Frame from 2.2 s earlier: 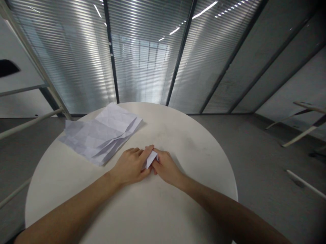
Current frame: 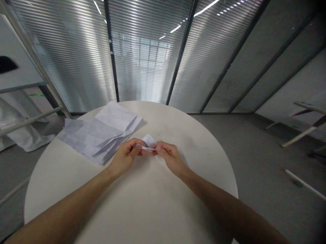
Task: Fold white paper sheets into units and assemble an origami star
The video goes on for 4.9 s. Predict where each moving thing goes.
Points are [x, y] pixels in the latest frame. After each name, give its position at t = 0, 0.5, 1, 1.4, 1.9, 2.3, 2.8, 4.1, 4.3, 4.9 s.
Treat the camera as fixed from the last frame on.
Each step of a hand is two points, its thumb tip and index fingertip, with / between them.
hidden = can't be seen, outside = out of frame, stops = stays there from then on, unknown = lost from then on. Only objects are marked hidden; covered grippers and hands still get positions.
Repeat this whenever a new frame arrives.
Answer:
creased white paper sheet: [149, 143] [148, 149] [147, 149] [147, 149] [148, 150] [154, 146] [145, 150] [150, 143] stops
left hand: [144, 146]/[145, 147] [146, 151]/[138, 144] [144, 151]/[148, 150] [144, 151]/[146, 151] [144, 146]/[142, 135] [151, 160]/[153, 141] [139, 152]/[148, 141] [142, 148]/[145, 147] [144, 148]/[138, 139] [141, 147]/[143, 143]
right hand: [157, 147]/[152, 149] [154, 150]/[159, 148] [153, 151]/[152, 150] [155, 150]/[154, 152] [155, 146]/[155, 141] [150, 152]/[158, 134] [154, 151]/[152, 138] [156, 151]/[153, 143] [153, 153]/[154, 141] [157, 146]/[157, 142]

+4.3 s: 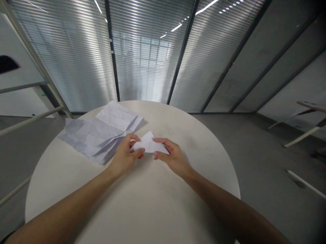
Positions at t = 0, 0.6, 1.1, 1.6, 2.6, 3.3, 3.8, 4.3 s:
creased white paper sheet: [149, 144] [151, 145] [150, 145] [148, 151] [151, 149] [150, 150] [155, 147] [155, 147]
left hand: [145, 149]/[139, 140] [142, 148]/[144, 143] [144, 152]/[143, 151] [145, 153]/[144, 152] [144, 150]/[145, 149] [144, 148]/[141, 152] [151, 164]/[151, 145] [145, 159]/[152, 150]
right hand: [154, 154]/[155, 141] [158, 147]/[159, 142] [155, 154]/[156, 147] [158, 153]/[155, 150] [161, 147]/[162, 140] [156, 152]/[156, 150] [159, 148]/[161, 142] [160, 148]/[161, 141]

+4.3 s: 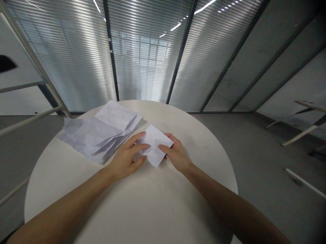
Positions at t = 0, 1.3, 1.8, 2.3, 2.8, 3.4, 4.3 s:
creased white paper sheet: [154, 145] [152, 151] [150, 151] [153, 147] [155, 149] [150, 150] [152, 148]
left hand: [144, 157]/[151, 148] [157, 169]/[155, 138] [138, 151]/[146, 142] [146, 153]/[146, 146] [152, 163]/[156, 161] [165, 172]/[158, 162] [151, 149]/[145, 145]
right hand: [159, 146]/[160, 139] [150, 156]/[150, 142] [159, 152]/[151, 150] [158, 148]/[159, 134] [161, 150]/[156, 139] [158, 153]/[153, 147] [166, 153]/[157, 146]

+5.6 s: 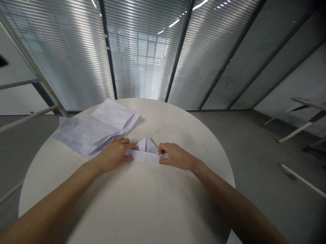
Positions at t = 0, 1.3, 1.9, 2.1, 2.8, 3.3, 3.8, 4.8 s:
creased white paper sheet: [147, 152] [151, 157] [152, 159] [152, 161] [152, 145] [156, 144] [148, 144] [159, 147]
left hand: [132, 157]/[136, 151] [145, 162]/[145, 155] [135, 149]/[142, 143] [132, 157]/[145, 155] [141, 144]/[137, 150] [148, 159]/[141, 130] unknown
right hand: [162, 161]/[162, 157] [155, 157]/[155, 142] [162, 146]/[158, 140] [161, 155]/[155, 150] [166, 140]/[165, 136] [172, 131]/[169, 137] [171, 128]/[166, 135] [150, 165]/[149, 154]

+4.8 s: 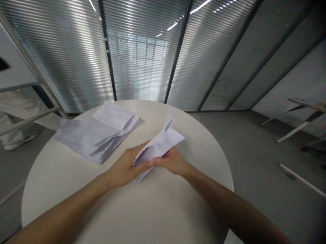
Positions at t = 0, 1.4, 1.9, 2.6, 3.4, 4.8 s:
creased white paper sheet: [158, 146] [98, 127] [105, 125] [106, 125] [106, 125] [157, 166]
left hand: [152, 163]/[155, 152] [76, 124]/[72, 122] [110, 139]/[106, 128] [98, 154]/[92, 109] [135, 211]/[148, 168] [175, 203]/[165, 172]
right hand: [150, 164]/[149, 154] [114, 120]/[116, 113] [123, 129]/[124, 124] [214, 139]/[197, 112] [164, 209]/[153, 176] [181, 156]/[175, 148]

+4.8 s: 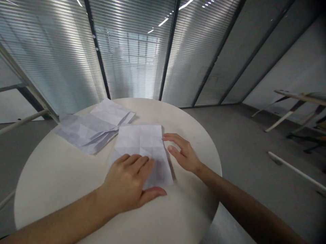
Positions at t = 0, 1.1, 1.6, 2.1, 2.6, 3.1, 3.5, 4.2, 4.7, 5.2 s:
creased white paper sheet: [141, 153] [140, 157] [140, 155] [142, 139] [143, 136] [144, 136] [144, 139] [148, 140] stops
left hand: [162, 187]/[154, 162] [127, 178]/[132, 149] [112, 157]/[126, 147] unknown
right hand: [169, 146]/[164, 140] [157, 144]/[155, 131] [167, 156]/[157, 149] [163, 144]/[164, 148] [161, 144]/[157, 129] [148, 149]/[146, 135] [137, 151]/[136, 131] [163, 151]/[157, 140] [158, 130]/[162, 122] unknown

